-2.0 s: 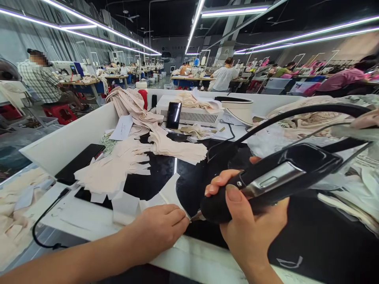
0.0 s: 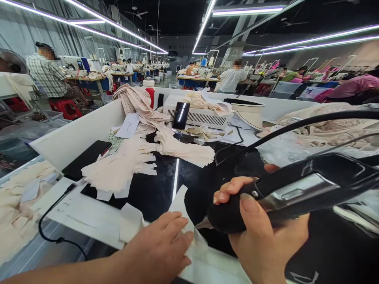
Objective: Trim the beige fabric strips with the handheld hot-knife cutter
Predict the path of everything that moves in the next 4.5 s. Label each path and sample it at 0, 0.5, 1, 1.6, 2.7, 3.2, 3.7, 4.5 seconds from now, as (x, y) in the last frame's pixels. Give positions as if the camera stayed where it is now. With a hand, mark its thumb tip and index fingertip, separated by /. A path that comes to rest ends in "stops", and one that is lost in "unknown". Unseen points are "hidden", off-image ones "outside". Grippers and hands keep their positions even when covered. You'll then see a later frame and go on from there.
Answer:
black handheld hot-knife cutter: (293, 194) (294, 196) (291, 195) (283, 184) (263, 176) (266, 180) (255, 169) (247, 160)
beige fabric piece: (169, 221) (169, 229) (171, 225) (172, 222) (165, 235) (165, 233) (163, 235) (167, 233)
left hand: (193, 259)/(192, 238) (180, 221)/(181, 219) (184, 260)/(189, 224) (184, 260)/(190, 224) (185, 217)/(182, 211) (173, 213)/(179, 211) (175, 214)/(181, 212) (175, 215)/(181, 214)
right hand: (237, 186)/(265, 168) (238, 187)/(266, 172) (237, 187)/(266, 170) (231, 178)/(258, 162) (219, 170)/(241, 160) (219, 174)/(243, 161) (214, 165)/(238, 153) (206, 155)/(228, 146)

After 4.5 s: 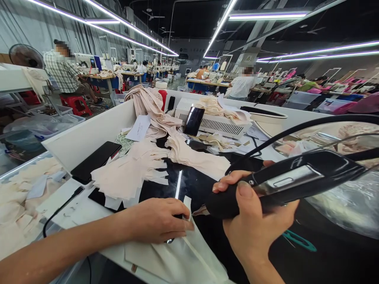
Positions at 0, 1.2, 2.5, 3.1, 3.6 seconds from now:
black handheld hot-knife cutter: (283, 184) (306, 174) stops
beige fabric piece: (176, 252) (201, 271) (204, 158) stops
left hand: (186, 232)/(192, 231) (200, 217)/(201, 224) (187, 142)/(180, 151) (179, 149)/(175, 149) (193, 150)/(196, 147)
right hand: (234, 174)/(262, 166) (241, 205)/(218, 196) unknown

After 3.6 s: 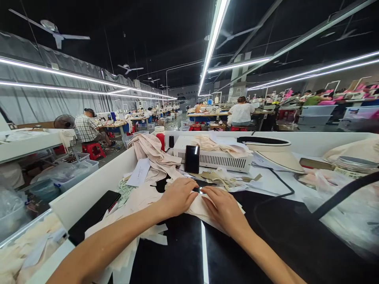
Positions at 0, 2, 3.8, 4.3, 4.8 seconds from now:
beige fabric piece: hidden (133, 218) outside outside outside
left hand: (194, 193)/(198, 189) (146, 198)/(147, 198) (179, 275)/(170, 270) outside (168, 277)/(162, 277)

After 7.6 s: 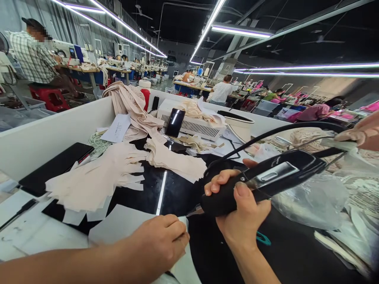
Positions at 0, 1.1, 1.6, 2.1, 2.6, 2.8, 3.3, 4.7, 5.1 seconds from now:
black handheld hot-knife cutter: (264, 181) (272, 187) (277, 188) (276, 189) (273, 188) (275, 189) (271, 188) hidden hidden
beige fabric piece: (145, 233) (138, 239) (136, 238) (136, 236) (137, 234) (136, 234) (136, 233) (139, 220) (139, 218)
left hand: (178, 242)/(180, 246) (179, 245)/(186, 237) (180, 243)/(184, 235) (179, 244)/(184, 234) (180, 244)/(184, 233) (179, 244)/(184, 233) (177, 242)/(182, 231) (192, 265)/(192, 252) (190, 271)/(189, 251)
right hand: (233, 175)/(239, 165) (227, 182)/(235, 168) (226, 181)/(235, 169) (223, 183)/(230, 178) (220, 179)/(231, 171) (223, 181)/(232, 172) (221, 181)/(231, 170) (276, 226)/(283, 207) (274, 230)/(284, 209)

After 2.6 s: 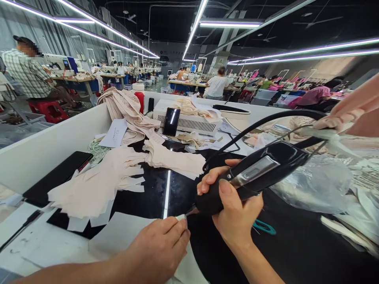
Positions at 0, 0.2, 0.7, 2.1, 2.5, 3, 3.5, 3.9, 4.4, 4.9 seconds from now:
black handheld hot-knife cutter: (253, 176) (255, 176) (252, 175) (335, 222) (338, 225) (338, 228) (343, 234) (335, 223) (334, 230) (348, 241)
beige fabric piece: (142, 237) (142, 237) (142, 236) (143, 222) stops
left hand: (186, 243)/(189, 231) (185, 243)/(189, 231) (184, 241)/(187, 229) (198, 262)/(198, 249) (198, 268)/(195, 248) (197, 267)/(196, 249) (197, 267)/(198, 250) (194, 266)/(195, 250) (194, 264)/(196, 251) (192, 261)/(195, 250)
right hand: (215, 173)/(226, 164) (218, 175)/(227, 165) (216, 175)/(226, 164) (269, 214)/(278, 195) (269, 217)/(278, 196) (269, 219)/(279, 198) (279, 232)/(277, 202) (272, 209)/(284, 194) (267, 221)/(276, 198) (278, 227)/(284, 205)

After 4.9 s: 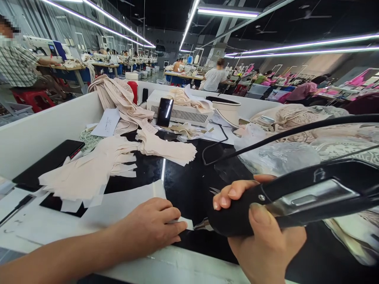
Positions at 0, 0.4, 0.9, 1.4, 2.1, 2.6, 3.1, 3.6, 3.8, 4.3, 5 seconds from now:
black handheld hot-knife cutter: (302, 200) (302, 201) (276, 184) (281, 188) (281, 197) (297, 203) (287, 191) (258, 177) (251, 169) (234, 162) (226, 172)
beige fabric piece: (135, 204) (134, 202) (136, 203) (136, 203) (136, 202) (136, 202) (155, 206) (155, 216) (151, 219) (147, 218) (146, 219)
left hand: (180, 235)/(183, 227) (179, 231)/(180, 227) (178, 235)/(180, 231) (177, 235)/(180, 231) (178, 232)/(177, 234) (178, 232)/(173, 236) (168, 205)/(171, 210) (161, 205)/(162, 213) (170, 207)/(181, 198) (168, 216)/(177, 201) (168, 216)/(176, 203)
right hand: (249, 194)/(258, 179) (248, 195)/(257, 180) (224, 179)/(237, 168) (230, 181)/(244, 170) (229, 192)/(239, 177) (245, 200)/(253, 182) (237, 185)/(249, 173) (228, 169)/(239, 165) (224, 166)/(230, 165) (208, 161)/(216, 159) (204, 170)/(211, 166)

